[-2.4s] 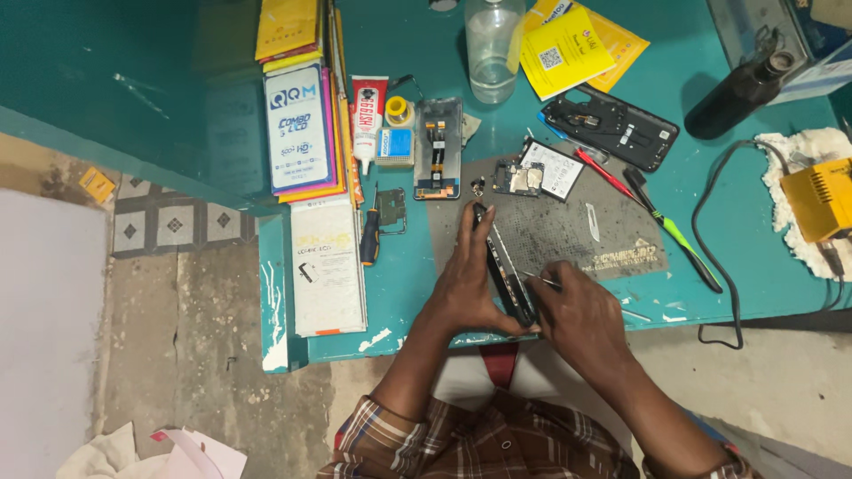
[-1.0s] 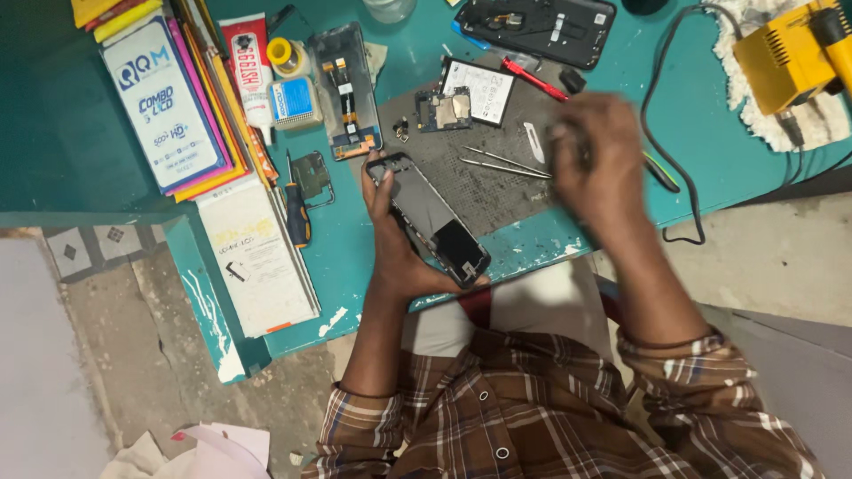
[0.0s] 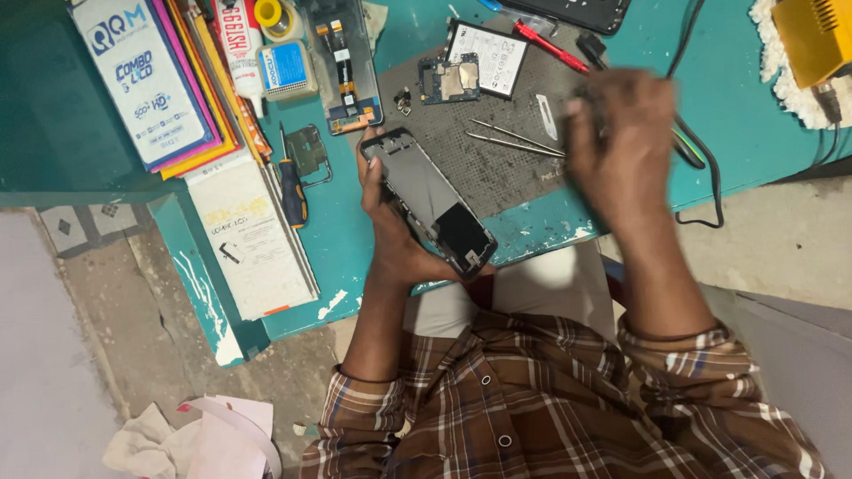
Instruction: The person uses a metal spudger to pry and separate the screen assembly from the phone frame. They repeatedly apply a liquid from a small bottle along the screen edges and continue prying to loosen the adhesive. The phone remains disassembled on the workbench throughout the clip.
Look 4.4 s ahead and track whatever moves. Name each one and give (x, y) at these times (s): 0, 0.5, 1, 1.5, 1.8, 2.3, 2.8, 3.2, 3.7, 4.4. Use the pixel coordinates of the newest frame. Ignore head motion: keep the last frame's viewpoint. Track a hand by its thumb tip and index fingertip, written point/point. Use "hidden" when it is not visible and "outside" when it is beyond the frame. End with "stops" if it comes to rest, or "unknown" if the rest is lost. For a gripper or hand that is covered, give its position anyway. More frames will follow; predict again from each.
black phone frame with grey inner plate: (429, 202) (455, 225) (462, 236) (445, 229) (453, 234) (428, 225) (461, 239) (463, 235) (447, 232) (434, 225)
green and black brush: (646, 106) (530, 180) (521, 183) (545, 168) (526, 185) (607, 201) (551, 167) (535, 181) (561, 233) (622, 156)
left hand: (493, 277)/(376, 160) (498, 287)/(414, 186) (509, 317)/(444, 212) (491, 284)/(413, 212) (501, 293)/(425, 217) (486, 279)/(396, 212) (509, 305)/(437, 229) (514, 309)/(437, 226) (497, 288)/(415, 220) (495, 278)/(394, 212)
right hand: (572, 117)/(579, 96) (508, 173)/(490, 150) (493, 184)/(473, 152) (507, 169)/(492, 139) (495, 189)/(475, 157) (562, 217)/(541, 197) (505, 180)/(488, 148) (498, 183)/(480, 151) (530, 236)/(506, 209) (578, 155)/(564, 129)

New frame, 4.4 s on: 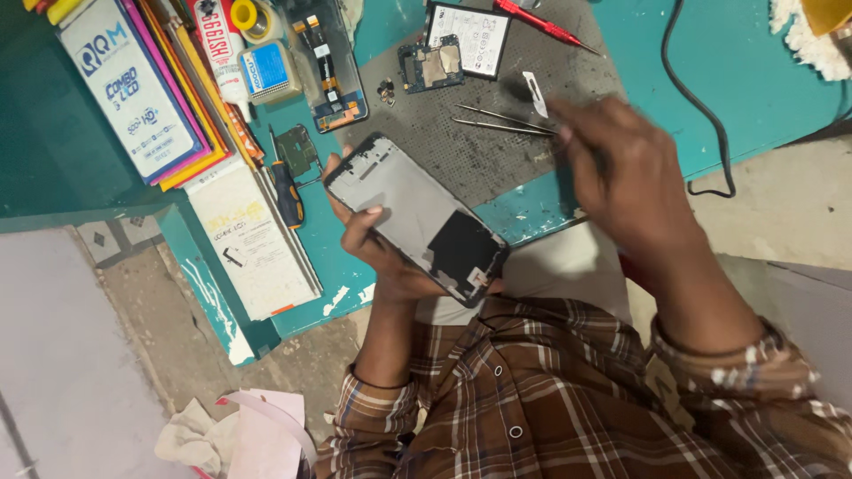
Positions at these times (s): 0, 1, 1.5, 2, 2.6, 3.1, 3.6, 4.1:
black phone frame with grey inner plate: (417, 218) (389, 232) (391, 222) (395, 228) (397, 229) (403, 229) (413, 232) (418, 234)
green and black brush: (586, 136) (548, 91) stops
small dark bottle with white label: hidden (648, 7) (545, 163) (547, 172) (545, 178) (540, 174) (536, 161) (532, 154)
left hand: (485, 267)/(374, 208) (479, 307)/(332, 209) (480, 302)/(332, 190) (483, 311)/(334, 196) (487, 310)/(338, 198) (490, 318)/(343, 198) (488, 306)/(361, 199) (495, 314)/(365, 198)
right hand: (563, 133)/(546, 107) (590, 41)/outside (529, 188)/(548, 129) (541, 164)/(553, 159) (538, 174)/(546, 168) (545, 162)/(540, 161) (557, 147)/(538, 154) (553, 136)/(536, 147)

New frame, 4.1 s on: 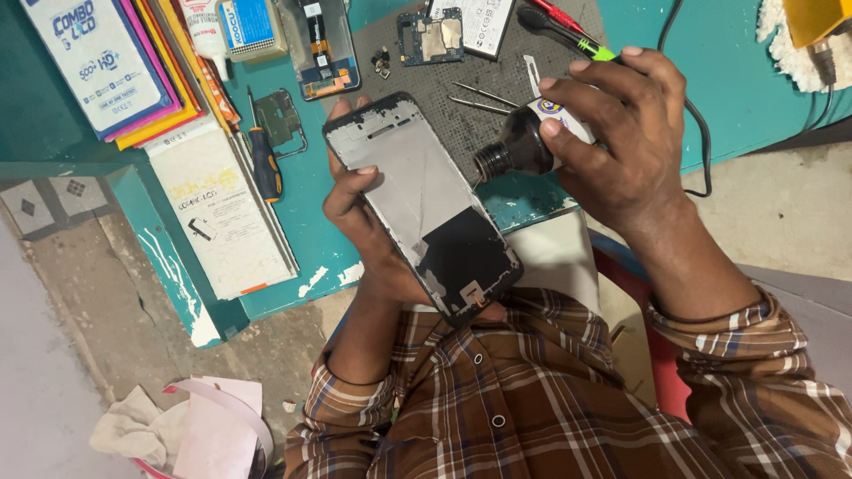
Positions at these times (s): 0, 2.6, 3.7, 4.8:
black phone frame with grey inner plate: (422, 209) (409, 157) stops
metal tweezers: (499, 104) (499, 104) (504, 93) (510, 132)
left hand: (495, 297)/(370, 165) (478, 223)/(384, 116) stops
right hand: (559, 120)/(548, 127) outside (493, 117)/(506, 97) (493, 163)/(475, 147)

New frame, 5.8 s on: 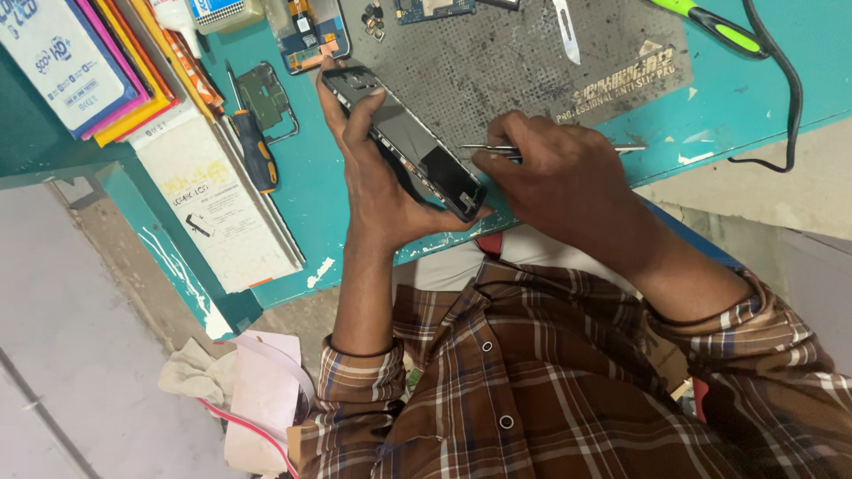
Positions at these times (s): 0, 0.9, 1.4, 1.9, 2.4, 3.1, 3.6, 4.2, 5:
metal tweezers: (552, 148) (548, 140) (549, 144) (519, 102) (517, 99) (519, 101) (533, 125) (538, 130) (557, 140)
right hand: (495, 171)/(483, 160) (495, 155)/(495, 155) (496, 162)/(492, 157) (463, 127)/(446, 106) (460, 130)/(447, 112) (465, 122)/(452, 111) (476, 146)/(463, 131) (485, 156)/(471, 140) (506, 165)/(484, 152)

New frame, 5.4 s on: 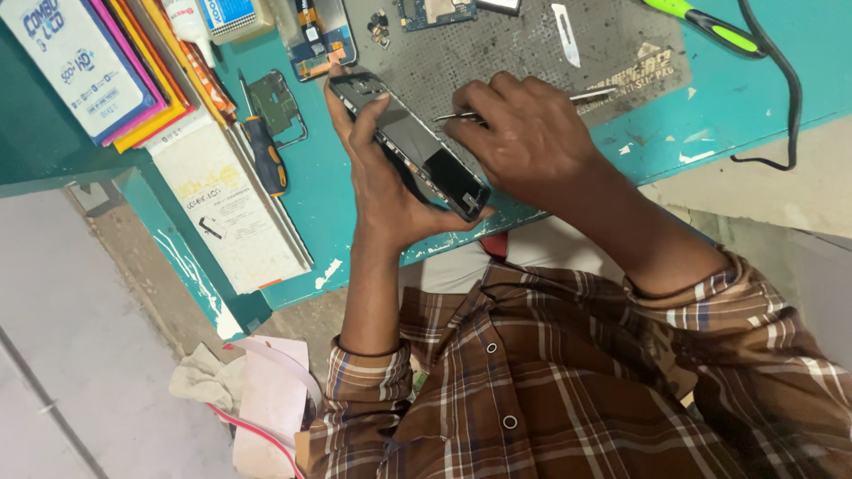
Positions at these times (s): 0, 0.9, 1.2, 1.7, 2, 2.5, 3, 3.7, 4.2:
metal tweezers: (526, 106) (524, 111) (526, 113) (537, 124) (537, 129) (539, 132) (543, 137) (548, 138) (557, 153)
right hand: (473, 138)/(456, 121) (472, 132)/(461, 124) (469, 127)/(463, 118) (484, 145)/(469, 133) (487, 151)/(470, 139) (487, 157)/(472, 142) (488, 162)/(472, 147) (493, 162)/(476, 149) (498, 178)/(484, 162)

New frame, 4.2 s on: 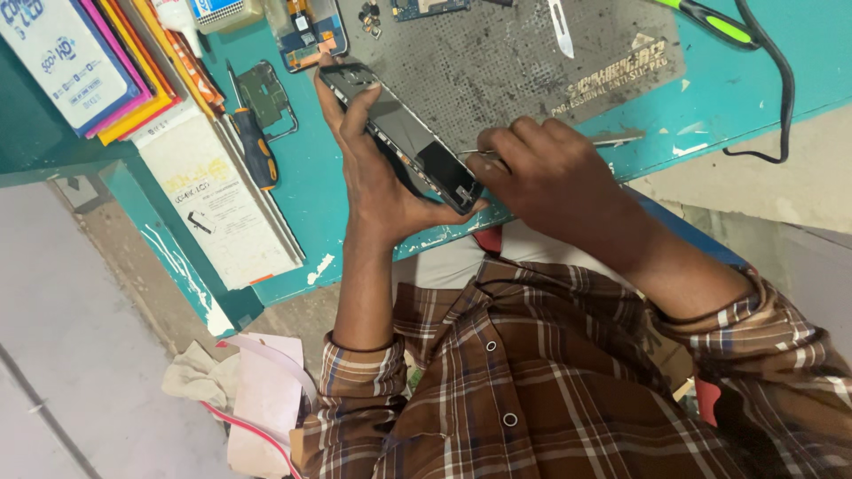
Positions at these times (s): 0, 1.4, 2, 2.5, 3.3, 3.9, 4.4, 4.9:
black phone frame with grey inner plate: (401, 138) (400, 137) (402, 137) (403, 138) (402, 138) (400, 138) (377, 160) (377, 207)
metal tweezers: (550, 145) (520, 107) (524, 118) (528, 122) (533, 124) (552, 139) (544, 108) (544, 108)
green and black brush: (676, 3) (676, 3) (676, 3) (676, 3) (676, 3) (676, 3) (606, 85) (551, 149)
left hand: (487, 206)/(370, 87) (488, 206)/(369, 90) (486, 204)/(369, 91) (485, 204)/(369, 91) (487, 206)/(369, 91) (485, 209)/(368, 92) (480, 220)/(329, 133) (459, 245)/(329, 188)
right hand: (491, 171)/(477, 154) (462, 125)/(448, 112) (469, 136)/(458, 122) (474, 144)/(462, 126) (487, 146)/(475, 134) (495, 156)/(479, 150) (613, 39)/(612, 21) (631, 25)/(633, 7)

